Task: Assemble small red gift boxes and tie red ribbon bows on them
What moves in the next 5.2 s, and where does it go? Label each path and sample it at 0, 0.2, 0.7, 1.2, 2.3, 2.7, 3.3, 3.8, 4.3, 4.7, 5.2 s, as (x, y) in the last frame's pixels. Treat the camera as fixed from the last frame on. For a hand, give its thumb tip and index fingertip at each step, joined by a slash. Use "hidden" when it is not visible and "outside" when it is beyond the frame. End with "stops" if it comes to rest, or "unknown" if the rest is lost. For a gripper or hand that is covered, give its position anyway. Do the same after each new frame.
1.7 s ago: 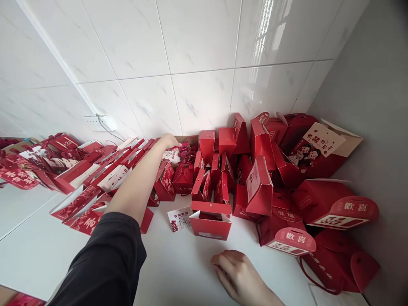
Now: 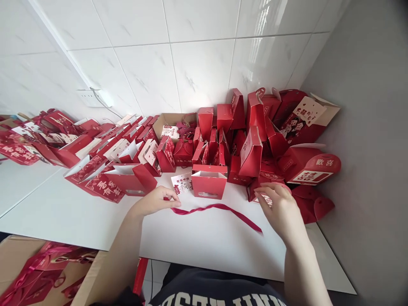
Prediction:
long red ribbon: (218, 207) (209, 207) (207, 212) (209, 208) (221, 218) (208, 213) (223, 203) (221, 204) (211, 195) (215, 200) (217, 219)
left hand: (183, 203)/(179, 207) (195, 201)/(193, 207) (194, 213)/(196, 206) (178, 203)/(173, 213) (221, 219)/(223, 223) (194, 208)/(183, 219) (227, 208)/(226, 210) (216, 208)/(215, 215) (205, 187)/(205, 194) (214, 196)/(214, 208) (220, 213)/(216, 227)
right hand: (257, 193)/(257, 195) (219, 210)/(211, 204) (204, 211)/(207, 217) (233, 210)/(241, 219) (222, 211)/(229, 222) (233, 201)/(240, 214) (225, 186)/(231, 201) (236, 188)/(243, 202) (222, 208)/(219, 188) (222, 198)/(216, 188) (217, 212)/(220, 226)

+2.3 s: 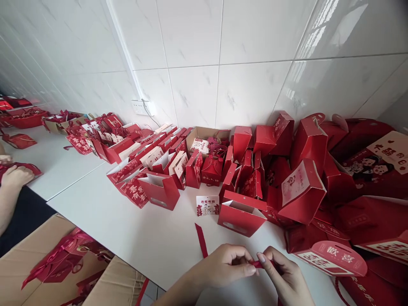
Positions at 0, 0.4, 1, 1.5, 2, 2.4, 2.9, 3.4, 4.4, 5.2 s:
long red ribbon: (255, 264) (240, 255) (261, 249) (257, 249) (244, 232) (250, 243) (250, 271) (253, 261) (255, 250) (242, 243)
left hand: (259, 270)/(258, 273) (230, 249)/(212, 254) (273, 262)/(268, 261) (259, 256)/(253, 263) (244, 222)/(241, 230) (256, 238)/(252, 252) (264, 266)/(254, 281) (254, 246)/(239, 262) (241, 244)/(253, 271) (220, 228)/(215, 241)
right hand: (257, 255)/(264, 273) (276, 248)/(282, 268) (272, 229)/(277, 250) (285, 235)/(293, 257) (262, 255)/(259, 225) (263, 242)/(258, 227) (258, 262)/(259, 282) (271, 259)/(262, 289) (286, 257)/(282, 294) (276, 258)/(276, 273)

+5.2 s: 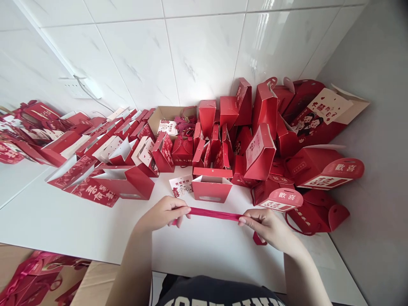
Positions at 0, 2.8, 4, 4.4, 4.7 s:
long red ribbon: (215, 214) (225, 215) stops

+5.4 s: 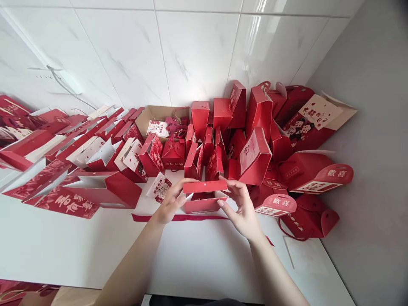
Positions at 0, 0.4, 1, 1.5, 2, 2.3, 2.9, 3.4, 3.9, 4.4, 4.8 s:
white printed folded card: (159, 188) (159, 188) (159, 188) (159, 188) (159, 188) (158, 193) (148, 188) (202, 252) (236, 229) (211, 231) (209, 227)
small red gift box: (205, 196) (207, 198) (208, 215) (208, 214) (202, 202) stops
left hand: (188, 196)/(198, 181) (203, 208)/(209, 184) (192, 209)/(200, 207) (190, 204)/(200, 202) (186, 183)/(190, 183) (164, 187)/(154, 179) (153, 191)/(149, 189) (202, 246)/(202, 245) (160, 182)/(160, 178) (170, 127)/(172, 127) unknown
right hand: (220, 201)/(226, 186) (220, 209)/(214, 207) (231, 225)/(219, 225) (234, 227)/(222, 228) (218, 209)/(206, 196) (215, 207)/(208, 187) (223, 211)/(225, 193) (229, 241)/(218, 230) (240, 226)/(240, 222) (218, 228)/(216, 227) unknown

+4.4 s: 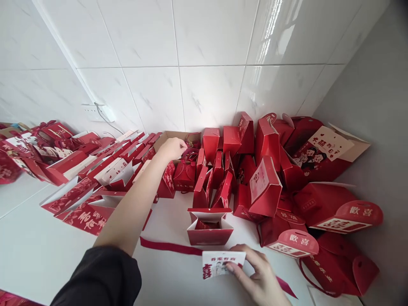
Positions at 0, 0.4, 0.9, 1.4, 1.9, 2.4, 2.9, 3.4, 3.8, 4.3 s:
white printed folded card: (222, 264) (219, 261) (216, 257) (213, 254) (216, 258) (217, 257) (216, 262) (218, 263) (225, 260) (254, 231)
short red ribbon with flower piece: hidden hidden hidden hidden (173, 130) (186, 131) (170, 210) (174, 228) (166, 230) (166, 230)

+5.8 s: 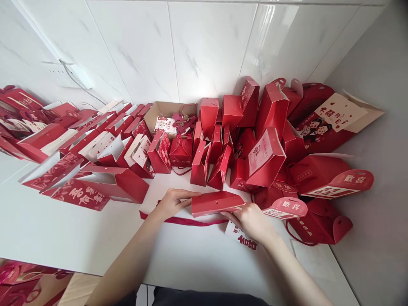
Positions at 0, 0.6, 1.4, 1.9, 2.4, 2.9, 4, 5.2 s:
white printed folded card: (242, 235) (237, 242) (239, 232) (268, 240) (263, 239) (247, 231) (239, 238) (241, 237)
small red gift box: (215, 205) (208, 201) (213, 200) (233, 207) (233, 210) (224, 201) (211, 199) (212, 202)
left hand: (194, 199)/(201, 196) (201, 213)/(201, 188) (192, 204)/(202, 183) (207, 203)/(216, 192) (219, 200)/(226, 197) (215, 206)/(217, 192) (214, 199)/(209, 187) (210, 193)/(213, 190)
right hand: (225, 210)/(233, 219) (224, 210)/(225, 210) (230, 196)/(233, 198) (263, 194)/(260, 204) (259, 193)/(259, 202) (250, 193)/(250, 200) (229, 195)/(228, 195) (229, 195)/(225, 192)

